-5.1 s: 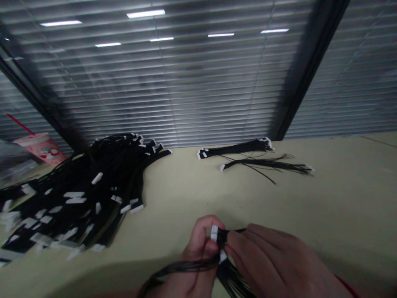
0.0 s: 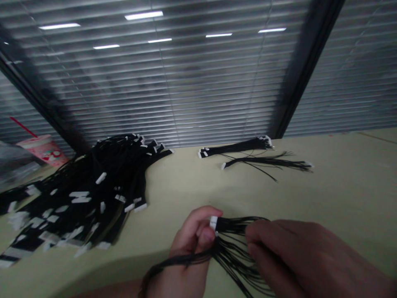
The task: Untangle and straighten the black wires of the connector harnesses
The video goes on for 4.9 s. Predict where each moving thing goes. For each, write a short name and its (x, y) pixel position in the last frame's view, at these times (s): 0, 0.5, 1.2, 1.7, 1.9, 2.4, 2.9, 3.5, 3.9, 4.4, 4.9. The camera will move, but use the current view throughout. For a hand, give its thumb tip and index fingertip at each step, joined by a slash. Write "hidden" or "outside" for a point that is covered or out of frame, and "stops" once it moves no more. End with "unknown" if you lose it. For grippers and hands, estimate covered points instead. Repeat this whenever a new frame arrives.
black wire harness with white connectors: (231, 242) (226, 251) (218, 226) (236, 237) (235, 233) (217, 224) (219, 227) (219, 228) (218, 228) (216, 229) (218, 234)
left hand: (211, 226)/(222, 219) (220, 231)/(229, 226) (202, 209)/(209, 205) (202, 206)/(204, 197) (199, 202)/(201, 194) (200, 205)/(206, 200) (208, 213)/(213, 208) (208, 213)/(213, 209) (207, 210)/(212, 207) (207, 211)/(213, 208) (211, 213)/(216, 210)
right hand: (253, 243)/(253, 265) (235, 240)/(235, 258) (225, 248)/(240, 271) (281, 206)/(275, 229) (331, 207)/(309, 285) (228, 248)/(245, 268) (224, 252)/(226, 270) (223, 241)/(234, 267) (226, 237)/(233, 258) (227, 259)/(221, 262) (236, 256)/(231, 259)

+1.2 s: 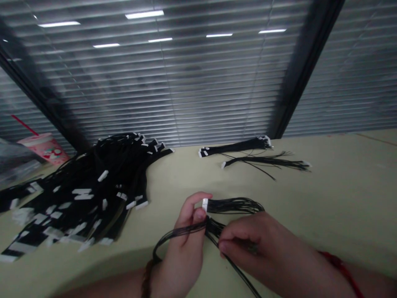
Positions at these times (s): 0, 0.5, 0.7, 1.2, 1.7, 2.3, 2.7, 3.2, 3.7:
black wire harness with white connectors: (218, 222) (236, 232) (235, 229) (218, 220) (219, 223) (219, 224) (218, 224) (217, 226) (218, 230)
left hand: (203, 206)/(210, 202) (202, 204)/(205, 194) (200, 199)/(202, 192) (201, 202)/(207, 197) (209, 209)/(213, 205) (208, 209)/(214, 206) (207, 207)/(212, 204) (207, 208)/(213, 205) (211, 210)/(216, 207)
right hand: (225, 243)/(239, 265) (280, 202)/(274, 223) (327, 202)/(305, 276) (228, 243)/(244, 262) (224, 247)/(226, 264) (223, 236)/(234, 261) (226, 233)/(232, 253) (227, 254)/(221, 256) (236, 251)/(231, 253)

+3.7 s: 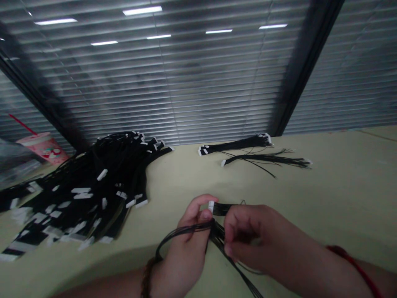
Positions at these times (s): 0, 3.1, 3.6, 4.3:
black wire harness with white connectors: (218, 228) (226, 247) (223, 223) (234, 230)
left hand: (211, 208)/(216, 205) (217, 236)/(225, 223) (203, 203)/(208, 200) (200, 204)/(205, 200)

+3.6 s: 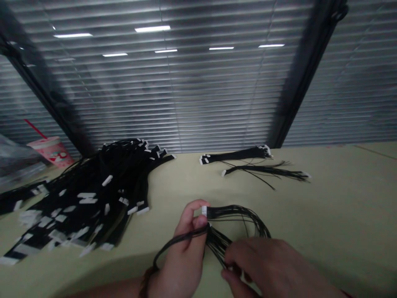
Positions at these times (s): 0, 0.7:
black wire harness with white connectors: (223, 233) (234, 241)
right hand: (238, 266)/(235, 276) (304, 157)/(296, 160)

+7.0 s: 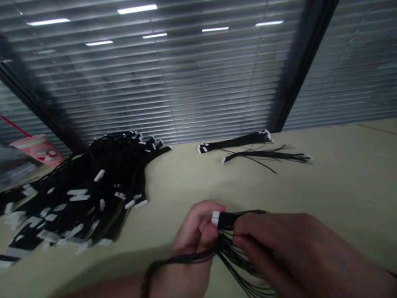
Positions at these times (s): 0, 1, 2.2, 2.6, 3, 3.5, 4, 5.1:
black wire harness with white connectors: (227, 244) (221, 215) (229, 239) (234, 244) (241, 237) (248, 249) (305, 192) (336, 226)
left hand: (213, 220)/(220, 212) (195, 190)/(196, 185) (211, 240)/(213, 217) (213, 250)/(216, 225) (220, 263)/(224, 235) (228, 226)/(232, 200) unknown

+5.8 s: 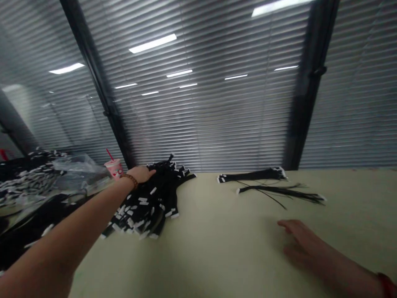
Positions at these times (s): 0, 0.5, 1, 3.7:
black wire harness with loose wire ends: (281, 191) (281, 191) (343, 219) (332, 180)
left hand: (157, 166)/(153, 166) (208, 176)/(205, 172) (282, 216)/(283, 213) unknown
right hand: (287, 244)/(279, 226) (267, 222)/(265, 208) (263, 209)/(262, 199) (337, 100)/(342, 114)

